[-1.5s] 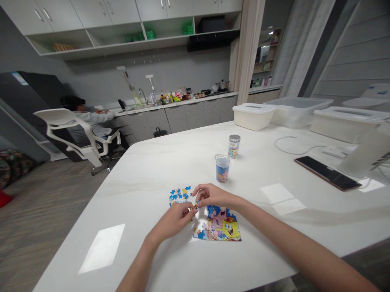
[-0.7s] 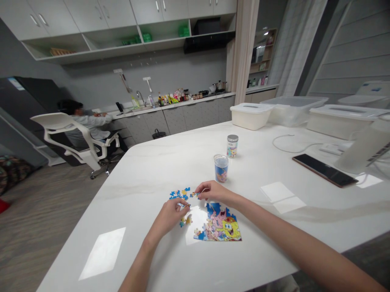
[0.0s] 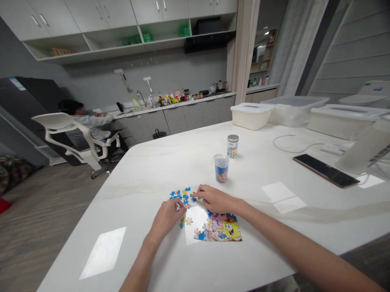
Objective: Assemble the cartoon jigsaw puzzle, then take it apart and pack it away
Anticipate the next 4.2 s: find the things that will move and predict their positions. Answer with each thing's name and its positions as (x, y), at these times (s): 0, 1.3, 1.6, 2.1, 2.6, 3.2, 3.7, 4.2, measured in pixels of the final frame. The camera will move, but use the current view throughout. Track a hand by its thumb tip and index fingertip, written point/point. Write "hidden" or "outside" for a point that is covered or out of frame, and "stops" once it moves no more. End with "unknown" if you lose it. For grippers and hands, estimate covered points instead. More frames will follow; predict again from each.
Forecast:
cartoon jigsaw puzzle: (221, 227) (208, 221) (208, 221) (211, 211) (220, 214) (220, 214) (214, 210) (220, 215)
left hand: (185, 208)/(184, 211) (195, 233)/(198, 225) (196, 232)/(198, 226) (187, 221)/(189, 223) (181, 209)/(182, 208) (184, 211)/(185, 212) (185, 207)/(185, 205) (192, 215)/(196, 208)
right hand: (204, 200)/(192, 200) (206, 231)/(204, 227) (207, 232)/(205, 227) (208, 221)/(204, 222) (199, 208)/(199, 206) (200, 199)/(194, 199) (219, 225)/(213, 219) (211, 215)/(207, 213)

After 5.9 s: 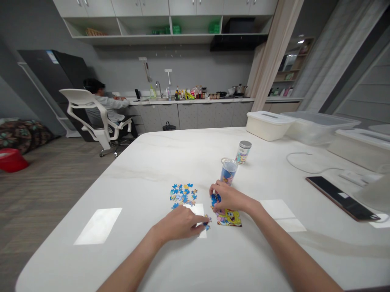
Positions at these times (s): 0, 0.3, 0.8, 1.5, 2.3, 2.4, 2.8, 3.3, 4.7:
cartoon jigsaw puzzle: (227, 214) (228, 214) (219, 214) (218, 217) (218, 217) (218, 217) (218, 217) (218, 217) (217, 225)
left hand: (200, 223)/(207, 223) (195, 213)/(198, 214) (196, 209)/(197, 205) (200, 200)/(200, 209) (189, 197)/(190, 199) (189, 197)/(190, 199) (189, 197)/(190, 199) (189, 198)/(190, 200) (193, 220)/(191, 221)
right hand: (215, 211)/(211, 196) (216, 198)/(212, 198) (211, 193)/(207, 194) (202, 190)/(200, 186) (204, 196)/(201, 195) (204, 196)/(202, 195) (208, 192)/(203, 192) (206, 194)/(201, 195) (196, 224)/(196, 222)

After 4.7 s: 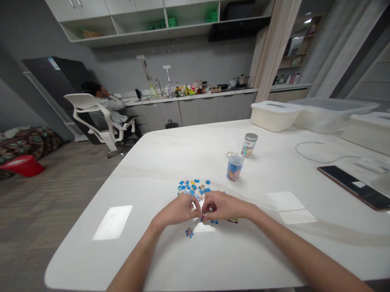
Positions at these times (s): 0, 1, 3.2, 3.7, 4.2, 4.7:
cartoon jigsaw puzzle: (225, 219) (225, 214) (225, 214) (228, 211) stops
left hand: (202, 215)/(199, 216) (193, 195)/(189, 198) (194, 194)/(189, 182) (212, 220)/(217, 204) (214, 220)/(217, 214) (207, 201)/(206, 202)
right hand: (204, 218)/(204, 217) (205, 195)/(205, 197) (204, 192)/(199, 185) (220, 208)/(216, 193) (221, 214)/(218, 202) (222, 207)/(215, 198)

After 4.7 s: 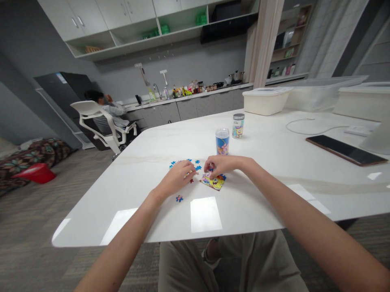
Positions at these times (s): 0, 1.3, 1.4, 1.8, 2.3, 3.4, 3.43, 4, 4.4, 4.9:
cartoon jigsaw puzzle: (214, 181) (209, 178) stops
left hand: (195, 173)/(195, 176) (197, 173)/(198, 167) (200, 176)/(201, 170) (196, 173)/(196, 174) (200, 184)/(200, 181) (190, 175)/(192, 176) (190, 175)/(193, 176) (191, 172)/(193, 172) (197, 174)/(197, 177) (194, 170)/(194, 174)
right hand: (211, 180)/(206, 174) (207, 175)/(202, 173) (206, 175)/(201, 174) (207, 172)/(203, 173) (206, 170)/(203, 171) (206, 167)/(203, 167) (206, 166)/(203, 167) (206, 165)/(203, 166) (204, 166)/(201, 166) (200, 165)/(200, 163)

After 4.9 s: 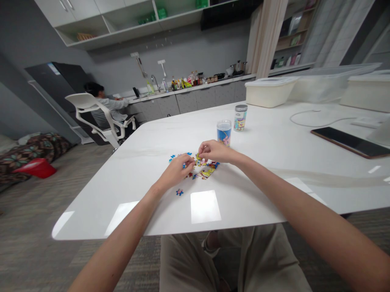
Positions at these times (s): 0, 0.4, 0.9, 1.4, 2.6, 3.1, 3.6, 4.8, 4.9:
yellow puzzle piece: (199, 157) (201, 150) (199, 155) (197, 147) hidden hidden hidden hidden hidden
left hand: (194, 163)/(194, 167) (189, 163)/(189, 168) (188, 163)/(188, 163) (192, 158)/(189, 161) (175, 163)/(175, 163) (180, 164)/(181, 167) (183, 165)/(185, 167) (179, 162)/(180, 161) (174, 162)/(175, 161)
right hand: (201, 158)/(200, 157) (201, 153)/(202, 151) (199, 158)/(200, 157) (198, 149)/(199, 148) (204, 158)/(201, 158) (202, 162)/(201, 161) (207, 163)/(201, 161) (208, 154)/(204, 154) (208, 154)/(203, 155)

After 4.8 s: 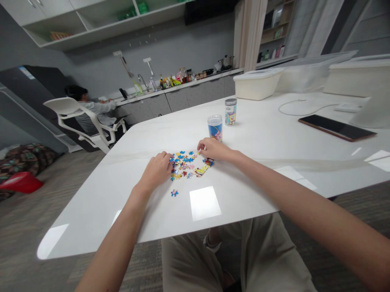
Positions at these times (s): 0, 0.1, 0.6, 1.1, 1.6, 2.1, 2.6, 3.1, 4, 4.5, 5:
cartoon jigsaw puzzle: (204, 167) (204, 167) (204, 167) (202, 170) (204, 167) (203, 168) (204, 168) (206, 165) (209, 161) stops
left hand: (172, 162)/(174, 160) (168, 163)/(169, 161) (174, 164)/(174, 161) (176, 163)/(176, 161) (193, 174)/(197, 173) (192, 173)/(195, 173) (193, 171)/(193, 171) (186, 163)/(188, 166) (164, 161)/(164, 163) (168, 164)/(167, 166) (169, 165)/(168, 167)
right hand: (202, 151)/(198, 152) (202, 151)/(197, 153) (200, 153)/(196, 155) (203, 173)/(204, 170) (201, 164)/(199, 164) (199, 171)/(198, 170) (201, 165)/(202, 166) (209, 171)/(207, 167) (196, 157)/(195, 154) (207, 164)/(204, 160) (211, 160)/(207, 161)

